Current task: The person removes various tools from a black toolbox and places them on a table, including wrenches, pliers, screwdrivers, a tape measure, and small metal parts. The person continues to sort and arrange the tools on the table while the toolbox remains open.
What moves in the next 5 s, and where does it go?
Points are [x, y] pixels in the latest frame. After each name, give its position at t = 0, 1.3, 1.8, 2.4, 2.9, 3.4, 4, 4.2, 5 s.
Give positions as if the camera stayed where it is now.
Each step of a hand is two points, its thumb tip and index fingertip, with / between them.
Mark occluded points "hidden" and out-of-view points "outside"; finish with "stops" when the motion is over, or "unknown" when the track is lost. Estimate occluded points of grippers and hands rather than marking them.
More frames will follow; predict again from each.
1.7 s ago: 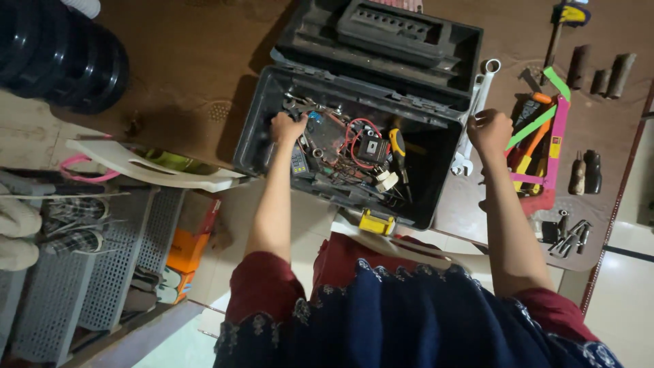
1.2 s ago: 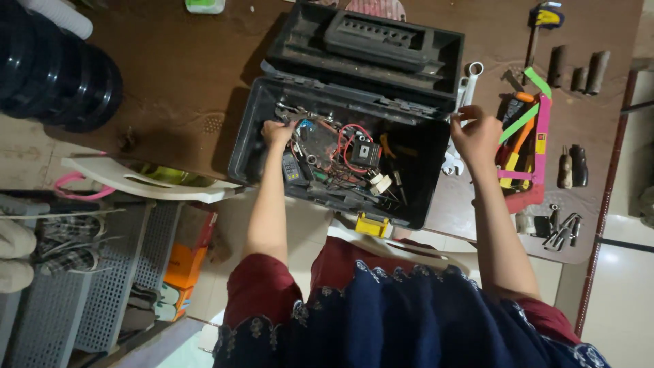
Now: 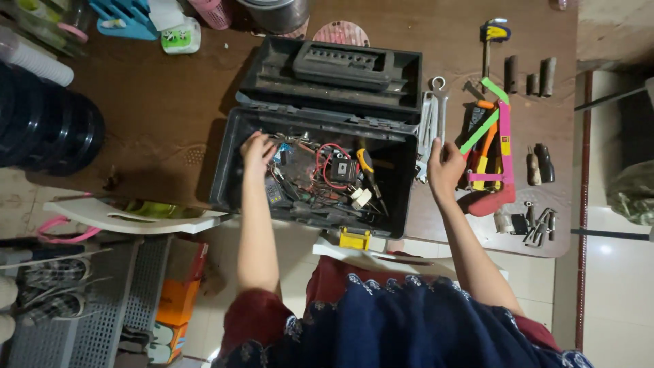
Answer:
slim steel wrench: [286, 140] [291, 140] [392, 141] [433, 132] [435, 124] hidden hidden hidden hidden
small dark wrench: hidden hidden hidden hidden [292, 140] [305, 143] [439, 127] [451, 137] hidden
left hand: [268, 133]/[259, 131] [279, 128]/[272, 134] [362, 126]/[352, 134] [284, 139]/[284, 145] [284, 138]/[278, 132] [293, 128]/[285, 128] [304, 130]/[294, 128] [275, 140]/[265, 137] [288, 136]/[289, 137]
right hand: [438, 139]/[435, 146] [439, 135]/[445, 129] [427, 145]/[425, 146] [432, 143]/[435, 146] [424, 146]/[433, 145] [443, 127]/[444, 124] [442, 132]/[437, 136] [451, 140]/[448, 145] [439, 141]/[444, 135]

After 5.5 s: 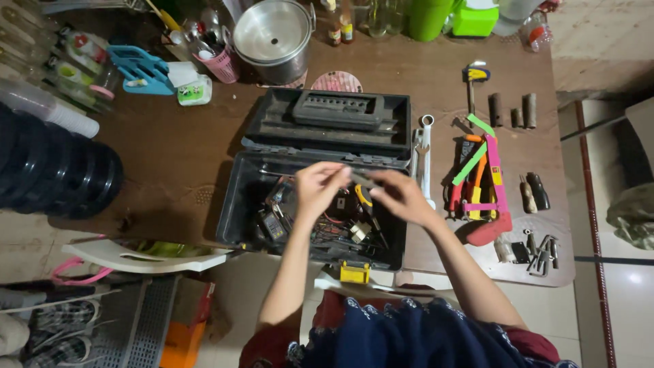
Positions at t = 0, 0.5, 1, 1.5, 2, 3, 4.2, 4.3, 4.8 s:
shiny combination wrench: hidden [289, 178] [289, 178] [281, 179] [367, 173] [420, 184] hidden hidden hidden
dull open-end wrench: [361, 180] [433, 172] [429, 167] [427, 169] hidden hidden hidden hidden hidden
black box with white label: [342, 207] [342, 207] [342, 207] [342, 207] [342, 207] [343, 208] [342, 212] [354, 215] [414, 217]
looped red wire: [330, 202] [330, 202] [330, 202] [330, 202] [330, 202] [330, 202] [330, 202] [330, 202] [351, 220]
left hand: [348, 172]/[343, 167] [277, 183]/[269, 183] [281, 168]/[275, 169] [273, 172]/[258, 171] [369, 172]/[364, 163] [348, 213]/[335, 194] [348, 229]/[327, 195] [356, 233]/[334, 198] [365, 221]/[359, 208]
right hand: [373, 193]/[369, 176] [431, 175]/[431, 177] [428, 183]/[431, 178] [432, 169]/[438, 161] [370, 199]/[368, 200] [415, 182]/[420, 178] [423, 179]/[431, 169] [387, 195]/[395, 183] [418, 216]/[429, 223]

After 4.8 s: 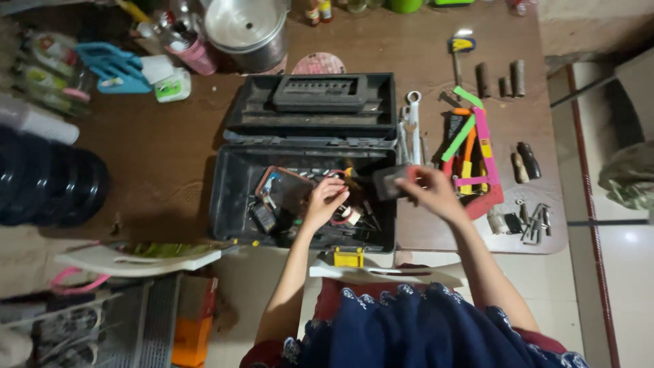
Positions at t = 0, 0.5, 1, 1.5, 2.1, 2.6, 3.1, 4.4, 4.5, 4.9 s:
black box with white label: [392, 182] [516, 213] [488, 246] [478, 243] [476, 233] stops
looped red wire: [335, 194] [351, 215] [350, 217] [344, 213] [350, 223] [322, 216] [405, 168] [523, 219] stops
left hand: [349, 194]/[343, 181] [358, 211]/[345, 199] [367, 216]/[340, 197] [359, 220]/[338, 199] [345, 208]/[340, 205] [319, 214]/[301, 196] [380, 180]/[374, 164] [340, 191]/[340, 185] [300, 202]/[301, 204] [270, 188]/[256, 183]
right hand: [397, 181]/[409, 187] [521, 211]/[524, 205] [496, 246]/[502, 243] [485, 242]/[499, 241] [459, 194]/[465, 188] [330, 206]/[337, 201] [429, 179]/[433, 171] [418, 190]/[419, 189] [373, 203]/[373, 201] [302, 200]/[309, 189]

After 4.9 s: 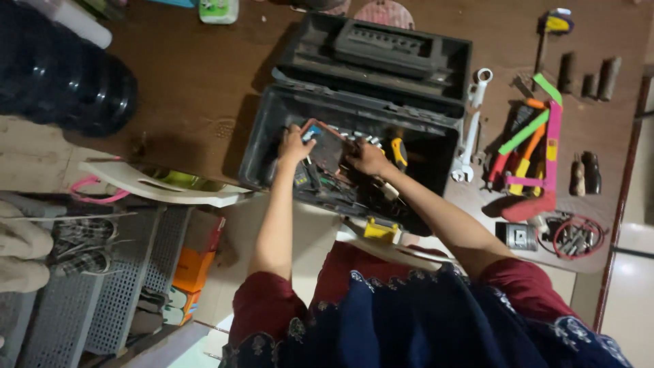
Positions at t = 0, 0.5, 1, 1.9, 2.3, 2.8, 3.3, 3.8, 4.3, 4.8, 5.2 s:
clear and orange bit case: [327, 145] [324, 148] [339, 147] [316, 33] stops
black adapter with cord: [302, 178] [302, 178] [302, 178] [297, 149] [302, 145] [340, 140] [473, 155] [580, 222] [563, 234] [572, 231] [564, 230]
left hand: [315, 141]/[301, 132] [317, 154]/[306, 140] [308, 163]/[300, 151] [304, 154]/[299, 140] [306, 149]/[301, 129] [348, 129]/[345, 101] [461, 103]/[461, 84] [551, 176]/[545, 169] [524, 235]/[515, 222] [545, 243]/[538, 245] [523, 237]/[527, 234]
right hand: [347, 160]/[356, 151] [328, 177]/[350, 136] [351, 161]/[361, 160] [287, 53]/[324, 46] [310, 155]/[312, 139] [337, 170]/[342, 168] [474, 190]/[475, 171] [591, 241]/[593, 226] [576, 256]/[583, 239] [598, 253]/[601, 233] [591, 249]/[601, 233]

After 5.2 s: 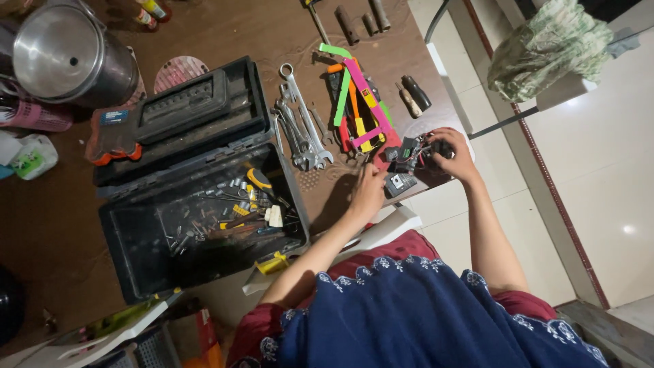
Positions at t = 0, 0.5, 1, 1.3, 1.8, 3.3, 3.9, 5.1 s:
thin dark pointed tool: hidden hidden hidden hidden hidden [420, 96] [409, 77] [409, 71]
rusty metal chisel: [233, 232] hidden hidden hidden [248, 221] [256, 186] [373, 137] [440, 85]
left hand: [384, 182]/[386, 176] [358, 196]/[361, 184] [222, 235]/[219, 228] [238, 243]/[229, 215] [242, 231]/[239, 210] [219, 218]/[225, 197] [378, 155]/[372, 141] [414, 117]/[413, 127]
right hand: [433, 156]/[428, 140] [430, 145]/[427, 139] [251, 218]/[246, 216] [239, 234]/[239, 222] [241, 221]/[244, 214] [416, 125]/[426, 115] [422, 94]/[427, 86] [437, 83]/[443, 86]

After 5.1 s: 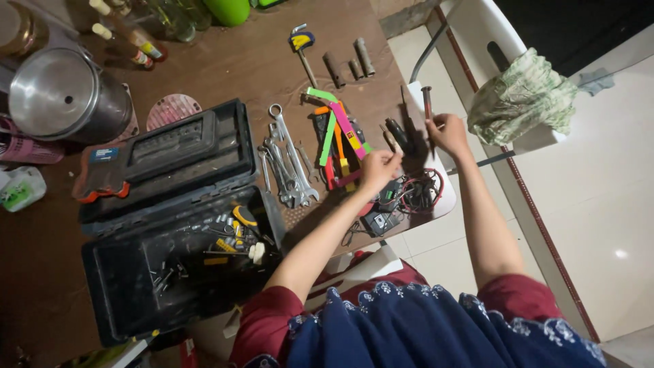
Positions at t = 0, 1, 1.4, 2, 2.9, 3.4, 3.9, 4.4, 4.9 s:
rusty metal chisel: [429, 120] [402, 113] [404, 117] [404, 117] [404, 117] [404, 117] [404, 117] [404, 117] hidden
long green-handled screwdriver: [218, 274] [218, 274] [218, 274] [218, 274] [157, 293] [177, 220] [373, 135] [387, 119] [393, 131]
black-handled screwdriver: hidden hidden hidden hidden [215, 278] [228, 222] [397, 156] [439, 134] [427, 131]
left hand: [400, 154]/[400, 164] [342, 174]/[343, 172] [200, 253]/[199, 250] [213, 267]/[213, 262] [131, 303]/[130, 296] [168, 273]/[173, 248] [379, 177]/[368, 166] [411, 150]/[396, 148] [410, 160]/[395, 157]
right hand: [425, 121]/[431, 123] [397, 118]/[404, 105] [254, 230]/[251, 225] [246, 264]/[246, 261] [236, 269]/[234, 261] [265, 209]/[257, 209] [423, 131]/[420, 131] [435, 99]/[433, 104] [422, 109]/[424, 111]

